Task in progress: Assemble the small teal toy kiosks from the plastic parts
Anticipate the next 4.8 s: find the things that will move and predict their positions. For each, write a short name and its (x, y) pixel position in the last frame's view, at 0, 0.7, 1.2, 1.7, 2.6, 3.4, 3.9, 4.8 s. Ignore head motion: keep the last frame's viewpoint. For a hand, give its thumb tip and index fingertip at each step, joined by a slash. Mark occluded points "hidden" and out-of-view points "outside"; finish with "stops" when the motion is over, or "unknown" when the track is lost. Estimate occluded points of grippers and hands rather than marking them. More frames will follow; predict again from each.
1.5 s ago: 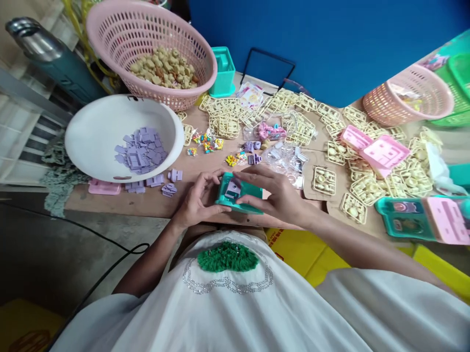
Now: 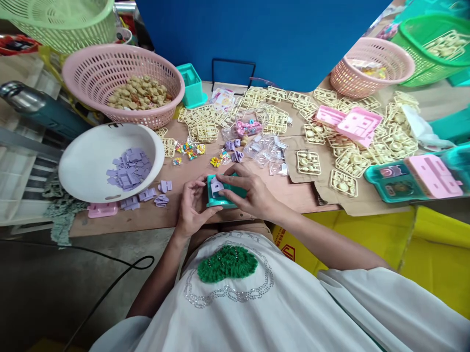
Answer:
teal toy kiosk body: (225, 193) (223, 191) (225, 192) (230, 193) (217, 193) (227, 193) (229, 192) (236, 209)
lilac panel with sticker: (217, 187) (217, 187) (217, 187) (218, 188) hidden (218, 188) (219, 190) (228, 221)
left hand: (221, 207)/(203, 187) (221, 207)/(207, 182) (221, 207)/(207, 177) (222, 208)/(208, 177) (221, 209)/(209, 177) (222, 208)/(210, 178) (222, 208)/(208, 175) (229, 232)/(215, 203)
right hand: (220, 191)/(211, 180) (216, 198)/(206, 191) (217, 192)/(210, 180) (225, 180)/(213, 178) (213, 190)/(212, 192) (222, 194)/(212, 187) (223, 197)/(211, 182) (232, 233)/(234, 201)

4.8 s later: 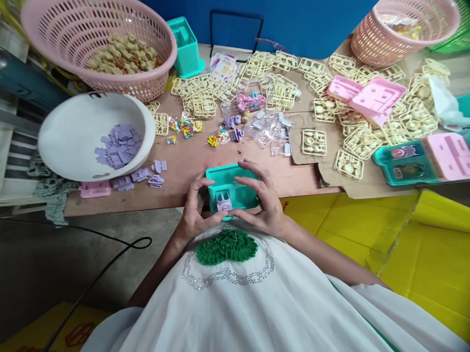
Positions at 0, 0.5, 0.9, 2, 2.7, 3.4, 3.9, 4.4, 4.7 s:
teal toy kiosk body: (233, 189) (231, 181) (232, 183) (235, 191) (228, 177) (227, 171) stops
lilac panel with sticker: (224, 201) (220, 186) (221, 189) (226, 205) (217, 175) (216, 167) stops
left hand: (225, 212)/(210, 183) (221, 191)/(208, 168) (218, 196)/(208, 171) (225, 215)/(219, 190) (230, 190)/(211, 154) (225, 184)/(210, 155) (226, 186)/(210, 157) (223, 185)/(210, 155) (223, 184)/(208, 156)
right hand: (228, 213)/(231, 180) (223, 197)/(242, 142) (224, 197)/(247, 145) (227, 220)/(253, 155) (224, 180)/(220, 162) (217, 173)/(211, 156) (217, 173)/(208, 162) (219, 175)/(212, 167) (218, 173)/(211, 165)

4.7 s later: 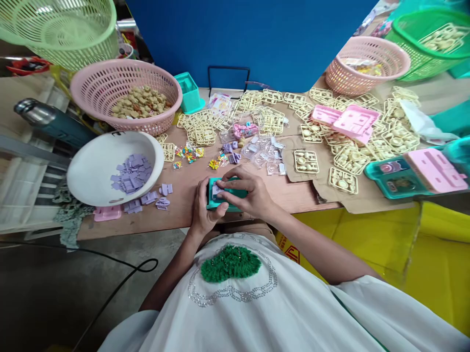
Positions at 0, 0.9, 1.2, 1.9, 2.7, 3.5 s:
teal toy kiosk body: (227, 194) (226, 205) (228, 206) (231, 209) (228, 202) (228, 200)
lilac panel with sticker: (217, 192) (212, 206) (219, 213) (223, 216) (218, 203) (218, 198)
left hand: (224, 204)/(210, 179) (216, 208)/(207, 185) (216, 210)/(211, 192) (215, 211)/(214, 196) (213, 202)/(213, 186) (212, 200)/(208, 185)
right hand: (218, 195)/(213, 188) (221, 216)/(226, 176) (223, 213)/(237, 168) (222, 220)/(236, 176) (221, 206)/(235, 171) (221, 200)/(233, 170)

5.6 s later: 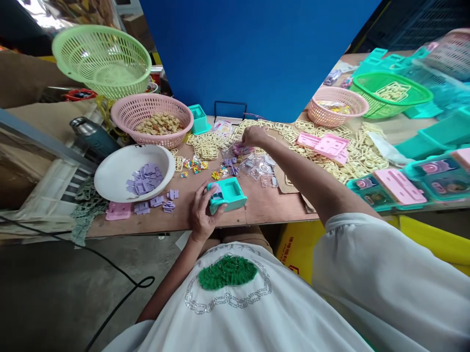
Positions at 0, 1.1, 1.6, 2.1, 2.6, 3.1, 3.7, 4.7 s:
lilac panel with sticker: (216, 193) hidden hidden (216, 193) (216, 193) (216, 192) (223, 198) (230, 198)
tiny pink decoration: hidden hidden hidden (247, 142) (209, 179) (220, 184) (228, 197) (236, 197)

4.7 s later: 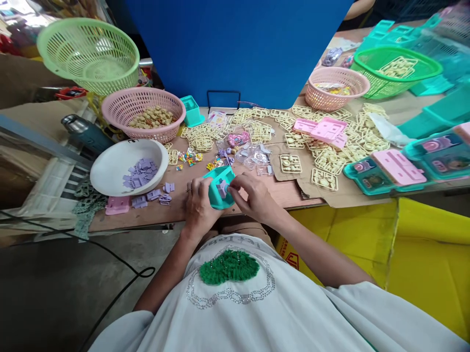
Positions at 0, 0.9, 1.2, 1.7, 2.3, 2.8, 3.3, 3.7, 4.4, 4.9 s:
lilac panel with sticker: (223, 188) (211, 190) (203, 188) (203, 186) (204, 187) (200, 188) hidden hidden hidden hidden
small tan figurine: hidden hidden hidden hidden hidden (231, 148) (214, 178) (213, 183) (216, 188) (216, 188)
clear plastic window: hidden hidden hidden hidden hidden hidden hidden hidden (253, 159) (230, 171)
left hand: (225, 197)/(214, 180) (226, 205)/(210, 182) (212, 202)/(200, 180) (210, 204)/(191, 176) (207, 201)/(194, 178) (202, 197)/(191, 184) (216, 178)/(213, 172) (219, 182)/(216, 179) (206, 170)/(209, 168) (227, 168)/(222, 165)
right hand: (229, 189)/(230, 195) (210, 192)/(206, 187) (231, 169)/(227, 164) (234, 142)/(232, 145) (233, 152)/(232, 153) (231, 140)/(236, 146) (224, 176)/(223, 179) (243, 158)/(241, 162) (250, 145)/(249, 148) (235, 164)/(225, 161)

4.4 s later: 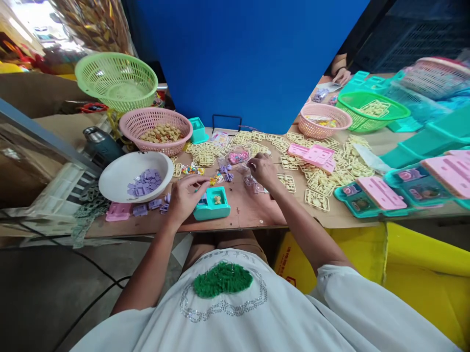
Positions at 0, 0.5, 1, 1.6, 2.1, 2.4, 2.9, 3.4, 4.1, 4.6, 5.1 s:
lilac panel with sticker: hidden hidden hidden hidden hidden hidden (202, 196) (206, 200) (205, 212) (205, 216) (205, 216)
clear plastic window: (252, 176) (231, 185) (226, 190) (229, 197) (229, 198) (230, 196) (232, 195) (223, 199) hidden hidden hidden
left hand: (209, 182)/(212, 181) (229, 182)/(224, 179) (225, 195)/(220, 187) (221, 209)/(226, 193) (224, 208)/(228, 194) (223, 208)/(227, 193) (213, 212)/(193, 182) (216, 215)/(197, 192) (215, 213)/(195, 185) (195, 204)/(185, 187) (192, 201)/(188, 190)
right hand: (249, 163)/(248, 166) (236, 179)/(227, 176) (224, 185)/(234, 193) (225, 195)/(234, 201) (224, 193)/(235, 201) (222, 192)/(232, 196) (240, 186)/(238, 197) (226, 199)/(213, 193) (221, 213)/(222, 186) (227, 171)/(223, 173) (217, 170)/(217, 171)

